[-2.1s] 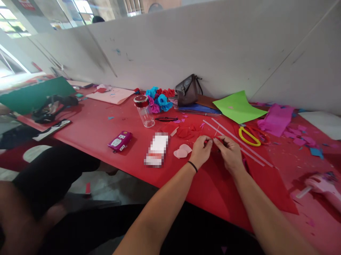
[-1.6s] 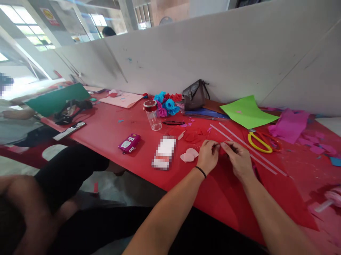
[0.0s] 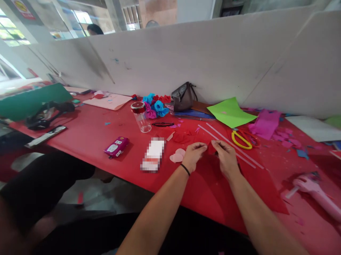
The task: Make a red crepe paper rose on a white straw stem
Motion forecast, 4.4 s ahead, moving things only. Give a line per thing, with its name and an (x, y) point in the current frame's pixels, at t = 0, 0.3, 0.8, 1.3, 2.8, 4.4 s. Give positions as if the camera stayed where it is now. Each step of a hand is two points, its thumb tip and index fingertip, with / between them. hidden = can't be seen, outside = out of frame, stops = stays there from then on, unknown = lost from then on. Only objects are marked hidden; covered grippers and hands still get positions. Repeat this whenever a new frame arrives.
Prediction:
left hand: (208, 147)/(207, 148) (210, 146)/(209, 146) (210, 147)/(211, 149) (209, 149)/(209, 146) (159, 157)/(160, 142) (169, 165)/(160, 147)

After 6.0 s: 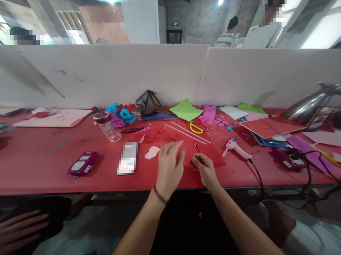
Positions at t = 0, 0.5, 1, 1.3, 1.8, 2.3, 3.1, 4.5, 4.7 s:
red paper rosebud on thin stem: (193, 159) (187, 151) (187, 149) (187, 148) (187, 148) (186, 149) (187, 148) (183, 142) (183, 142)
right hand: (192, 158)/(192, 159) (186, 147)/(188, 148) (189, 144)/(190, 146) (189, 145)/(189, 146) (189, 146)/(188, 145) (187, 147)/(188, 148) (187, 146)/(188, 148) (184, 140)/(185, 141) (184, 139)/(185, 142)

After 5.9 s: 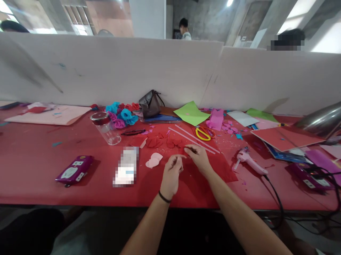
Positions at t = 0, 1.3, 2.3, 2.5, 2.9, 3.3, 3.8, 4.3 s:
red paper rosebud on thin stem: (184, 157) (174, 142) (176, 143) (174, 143) (172, 141) (172, 141) (172, 141) (175, 141)
left hand: (183, 156)/(184, 159) (177, 143)/(177, 142) (185, 142)/(180, 142) (180, 139)/(176, 142) (180, 139)/(177, 142) (179, 140)/(177, 140) (182, 141)/(178, 141) (184, 142)/(180, 141)
right hand: (184, 148)/(183, 147) (186, 143)/(183, 144) (183, 145)/(184, 138) (185, 144)/(186, 137) (189, 140)/(186, 140) (188, 140)/(186, 142) (184, 140)/(186, 142) (184, 141)/(186, 141)

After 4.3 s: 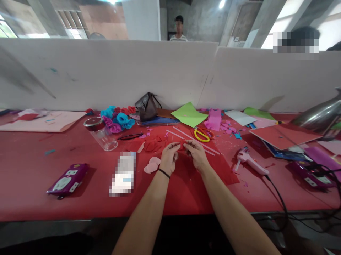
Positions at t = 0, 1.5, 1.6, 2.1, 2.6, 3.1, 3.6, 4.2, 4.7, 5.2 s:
red paper rosebud on thin stem: (173, 145) (185, 153) (185, 148) (187, 158) (197, 154) (196, 157) stops
red crepe paper petal: (182, 146) (187, 153) (188, 152) (188, 158) (198, 151) (197, 154) stops
left hand: (182, 145)/(179, 145) (187, 152)/(187, 151) (183, 149)/(187, 149) (186, 163)/(191, 166) (178, 185)/(182, 182) (114, 193)/(120, 181) (128, 187)/(128, 179) (127, 185)/(118, 180) (131, 184)/(119, 179) (115, 173)/(120, 168)
right hand: (183, 145)/(184, 145) (189, 156)/(188, 151) (190, 154)/(190, 152) (187, 158)/(186, 157) (198, 150)/(198, 150) (195, 152)/(197, 151) stops

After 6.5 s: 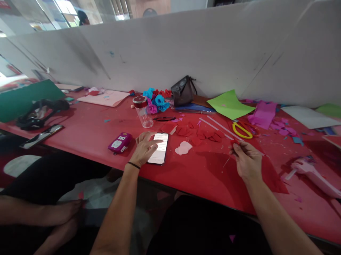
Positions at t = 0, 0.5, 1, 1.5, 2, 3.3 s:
left hand: (158, 145)/(162, 143) (163, 148)/(164, 143) (161, 145)/(158, 142) (221, 163)/(219, 156) (229, 152)/(233, 142) (170, 157)/(161, 150)

